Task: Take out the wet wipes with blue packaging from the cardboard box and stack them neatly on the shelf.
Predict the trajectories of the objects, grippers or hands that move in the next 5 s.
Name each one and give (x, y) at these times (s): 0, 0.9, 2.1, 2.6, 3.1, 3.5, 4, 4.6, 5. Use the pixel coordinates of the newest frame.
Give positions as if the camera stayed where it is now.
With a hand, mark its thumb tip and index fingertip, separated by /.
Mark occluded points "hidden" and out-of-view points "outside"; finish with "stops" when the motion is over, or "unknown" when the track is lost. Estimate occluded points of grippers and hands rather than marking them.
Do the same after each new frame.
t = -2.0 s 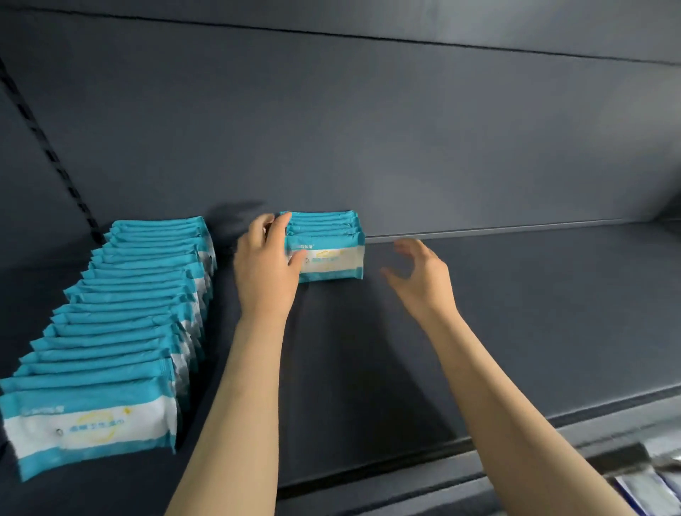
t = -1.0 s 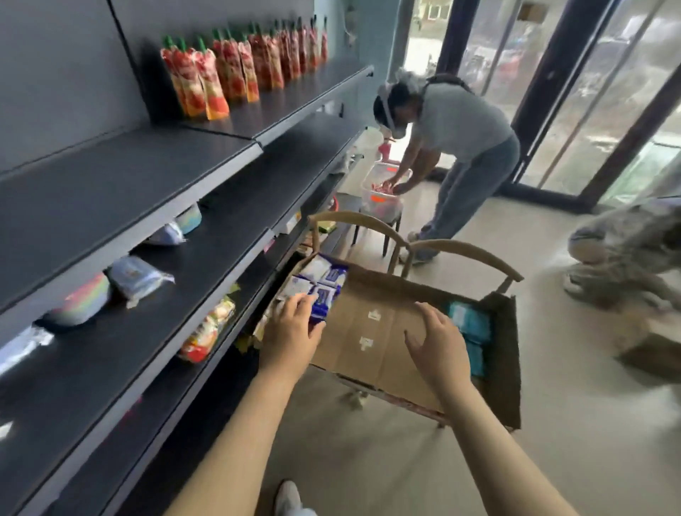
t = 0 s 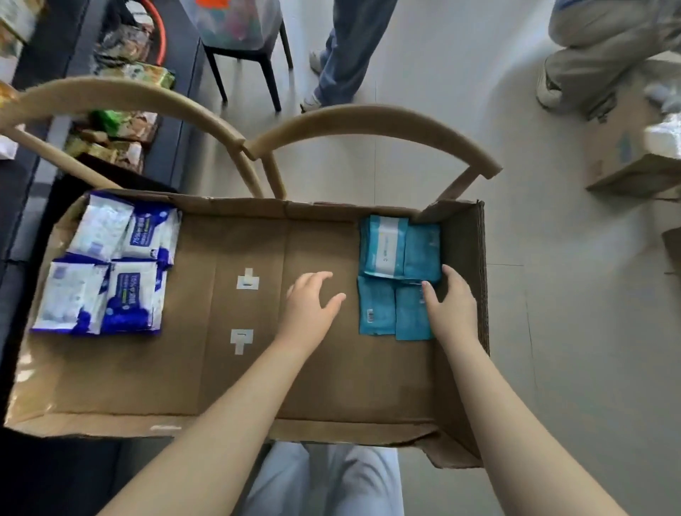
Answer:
left hand: (341, 291)/(331, 271) (363, 251)/(356, 252) unknown
right hand: (427, 281)/(446, 264) (409, 256)/(428, 241) unknown

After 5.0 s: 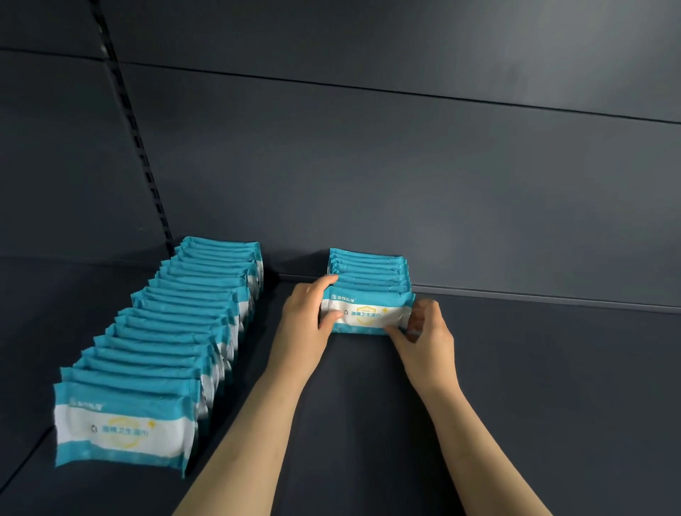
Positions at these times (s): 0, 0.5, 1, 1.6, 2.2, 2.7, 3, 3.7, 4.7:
left hand: (337, 311)/(334, 275) (333, 310)/(326, 270) (520, 446)/(521, 393) unknown
right hand: (387, 326)/(406, 311) (416, 337)/(430, 315) outside unknown

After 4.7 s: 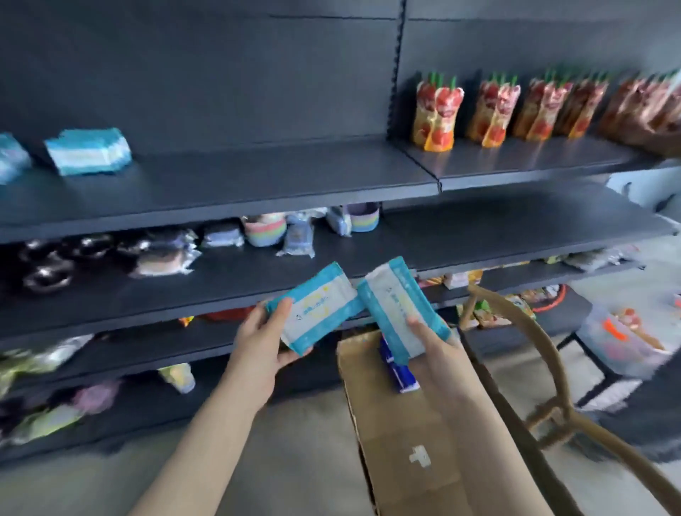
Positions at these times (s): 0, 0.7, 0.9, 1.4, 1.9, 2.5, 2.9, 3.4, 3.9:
teal wet wipe pack: (314, 307) outside outside (36, 159) (67, 148) hidden hidden hidden hidden
teal wet wipe pack: (401, 309) (11, 218) (27, 190) (106, 147) (82, 153) (62, 151) (61, 152) (32, 149) hidden
left hand: (288, 301)/(291, 300) outside outside (21, 159)/(15, 150) (53, 151)/(51, 140) (65, 164)/(52, 138) (59, 160)/(51, 140) (84, 138)/(79, 118) (225, 277)/(235, 249)
right hand: (408, 316)/(403, 310) (50, 211)/(57, 214) (63, 186)/(73, 186) (129, 147)/(130, 146) (104, 157)/(103, 153) (98, 166)/(108, 152) (103, 171)/(114, 156) (139, 146)/(152, 130) (262, 331)/(292, 310)

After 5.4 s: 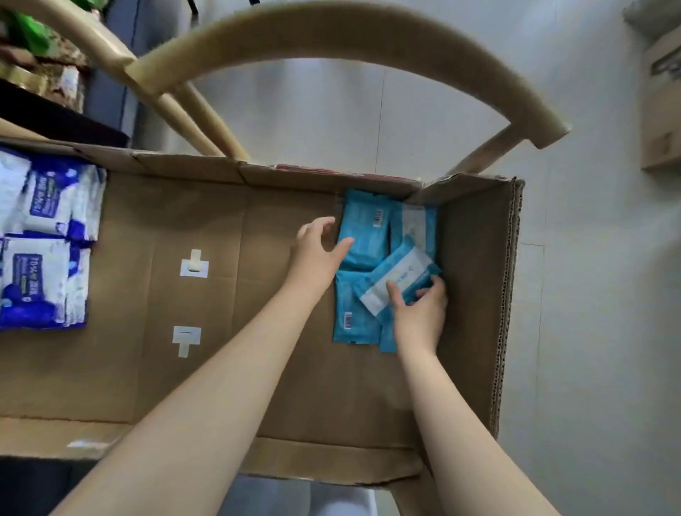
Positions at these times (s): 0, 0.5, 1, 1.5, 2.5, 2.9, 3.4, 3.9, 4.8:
teal wet wipe pack: (365, 229) (345, 236) (101, 369) hidden hidden hidden hidden hidden hidden
teal wet wipe pack: (397, 280) (399, 280) (287, 356) hidden hidden hidden hidden hidden hidden
left hand: (350, 238)/(333, 219) (345, 237)/(337, 237) (82, 362)/(128, 319) unknown
right hand: (391, 282)/(429, 275) (393, 279)/(423, 278) (297, 340)/(302, 322) unknown

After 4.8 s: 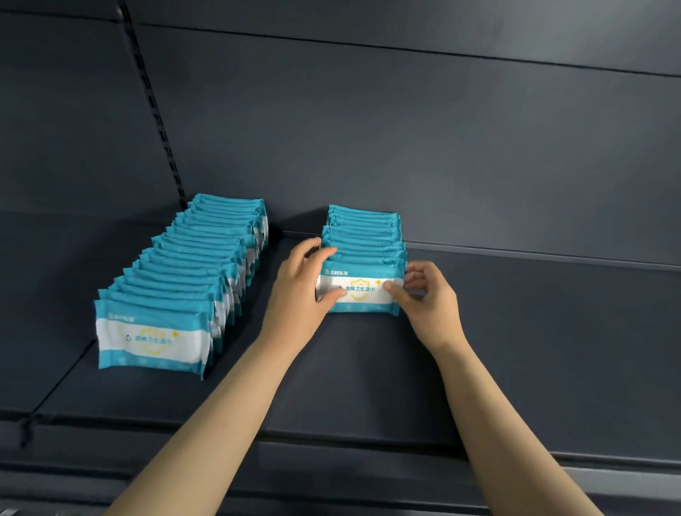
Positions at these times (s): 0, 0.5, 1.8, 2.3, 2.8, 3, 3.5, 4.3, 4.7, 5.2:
left hand: (343, 289)/(332, 248) (339, 288)/(328, 249) outside outside outside outside outside outside outside outside
right hand: (386, 282)/(402, 271) (383, 303)/(399, 275) outside unknown

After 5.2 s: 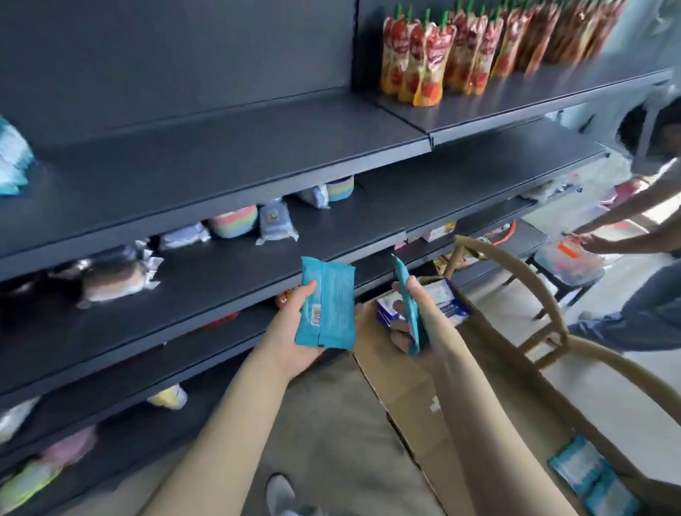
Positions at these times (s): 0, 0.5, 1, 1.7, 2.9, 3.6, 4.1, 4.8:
teal wet wipe pack: (326, 303) (59, 311) outside outside outside outside stops
teal wet wipe pack: (408, 305) (204, 278) outside (14, 188) outside hidden hidden hidden
left hand: (320, 284)/(337, 285) (58, 267)/(88, 274) outside outside outside outside outside outside
right hand: (404, 280)/(392, 302) (193, 249)/(176, 265) outside (9, 163)/(17, 164) outside outside/(0, 168) outside (23, 193)/(27, 168)

